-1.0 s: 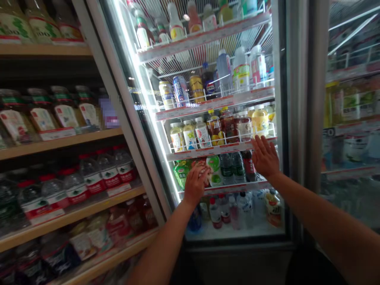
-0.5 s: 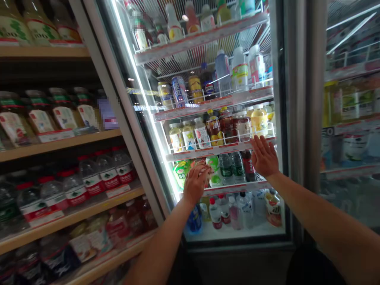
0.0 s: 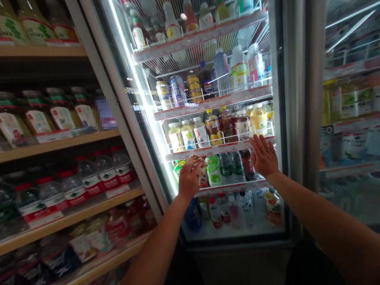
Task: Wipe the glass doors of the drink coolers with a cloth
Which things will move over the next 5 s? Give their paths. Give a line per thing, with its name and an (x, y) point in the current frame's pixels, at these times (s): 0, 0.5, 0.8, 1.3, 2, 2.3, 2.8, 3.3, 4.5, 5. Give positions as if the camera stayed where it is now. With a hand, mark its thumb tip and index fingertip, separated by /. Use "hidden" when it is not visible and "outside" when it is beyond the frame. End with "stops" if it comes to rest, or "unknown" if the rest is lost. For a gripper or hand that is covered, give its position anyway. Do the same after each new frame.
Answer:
beige patterned cloth: (197, 166) (198, 163) (204, 159) (193, 168) (198, 173) (207, 158) (212, 171) (212, 165) (230, 155) (230, 140)
left hand: (196, 172)/(204, 162) (197, 167)/(204, 158) (203, 164)/(205, 152) (197, 172)/(191, 160) (182, 177)/(177, 166) (183, 178)/(180, 166) (183, 178)/(179, 167) (182, 177)/(176, 168) (190, 158)/(187, 145) (190, 159)/(187, 146)
right hand: (252, 151)/(250, 139) (247, 154)/(248, 139) (222, 167)/(220, 150) (198, 181)/(184, 173) (207, 172)/(198, 171) (214, 158)/(210, 151) (219, 168)/(205, 168) (220, 162)/(205, 161) (236, 151)/(222, 146) (234, 142)/(223, 137)

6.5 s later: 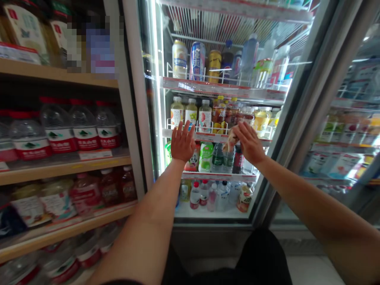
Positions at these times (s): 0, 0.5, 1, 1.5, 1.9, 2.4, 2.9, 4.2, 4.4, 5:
beige patterned cloth: (232, 139) (228, 142) (225, 137) (220, 135) (221, 134) (236, 125) (242, 126) (237, 134) (245, 124) (230, 123)
right hand: (242, 139)/(235, 127) (237, 140)/(229, 137) (237, 141)/(229, 131) (237, 140)/(225, 131) (236, 141)/(228, 128) (245, 139)/(242, 123) (249, 141)/(248, 125) (246, 146)/(242, 132) (251, 139)/(253, 123) (240, 136)/(236, 122)

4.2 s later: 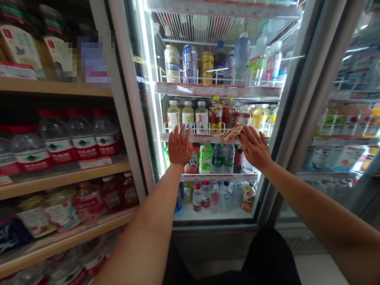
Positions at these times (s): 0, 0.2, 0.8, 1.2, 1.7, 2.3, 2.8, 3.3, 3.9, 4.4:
beige patterned cloth: (233, 134) (241, 123) (226, 124) (241, 113) (229, 125) (233, 140) (240, 137) (239, 137) (233, 136) (229, 135)
right hand: (243, 145)/(239, 132) (248, 137)/(249, 121) (237, 136)/(231, 122) (244, 131)/(246, 113) (239, 139)/(233, 126) (245, 151)/(240, 138) (249, 150)/(249, 135) (245, 150)/(245, 134) (242, 150)/(239, 135) (237, 148)/(235, 132)

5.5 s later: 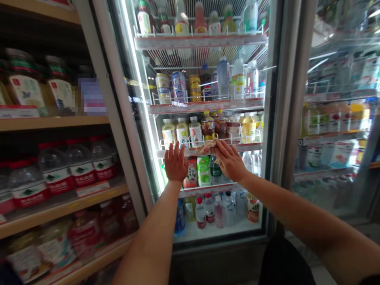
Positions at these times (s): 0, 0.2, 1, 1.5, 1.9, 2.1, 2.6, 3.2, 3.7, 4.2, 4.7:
beige patterned cloth: (207, 149) (206, 148) (203, 150) (202, 151) (207, 149) (208, 146) (209, 147) (210, 141) (210, 140) (212, 135) (217, 137)
right hand: (219, 159)/(213, 145) (218, 159)/(211, 146) (215, 161)/(209, 148) (215, 162)/(208, 149) (219, 158)/(211, 146) (220, 157)/(213, 144) (220, 158)/(213, 146) (221, 153)/(215, 141) (221, 153)/(214, 139) (223, 149)/(218, 135) (226, 150)/(223, 136)

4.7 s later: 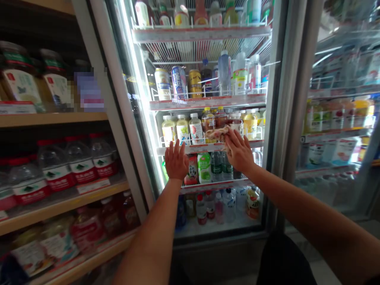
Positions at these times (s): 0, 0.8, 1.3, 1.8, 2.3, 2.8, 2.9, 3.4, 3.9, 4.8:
beige patterned cloth: (218, 134) (223, 132) (225, 132) (227, 129) (227, 129) (233, 128) (232, 129) (226, 129) (223, 129) (215, 118)
right hand: (228, 148)/(224, 133) (231, 147)/(229, 130) (232, 146)/(229, 130) (234, 145)/(231, 132) (233, 146)/(234, 130) (248, 143)/(239, 128) (246, 144)/(239, 128) (241, 140)/(231, 128) (237, 142)/(225, 131) (228, 132)/(222, 118)

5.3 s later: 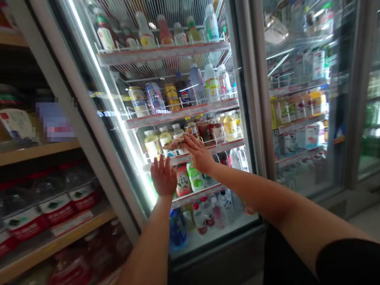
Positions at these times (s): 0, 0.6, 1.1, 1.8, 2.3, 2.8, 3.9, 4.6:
beige patterned cloth: (176, 144) (192, 148) (191, 135) (208, 137) (191, 121) (166, 123) (186, 122) (205, 128)
left hand: (171, 169)/(168, 157) (199, 157)/(198, 144) (193, 143)/(197, 133) (203, 137)/(207, 130) (185, 123)/(191, 116) (164, 124)/(162, 117) (179, 128)/(182, 116) (198, 132)/(203, 126)
right hand: (193, 154)/(180, 141) (204, 150)/(201, 129) (224, 156)/(221, 126) (226, 160)/(222, 130) (226, 160)/(222, 131) stops

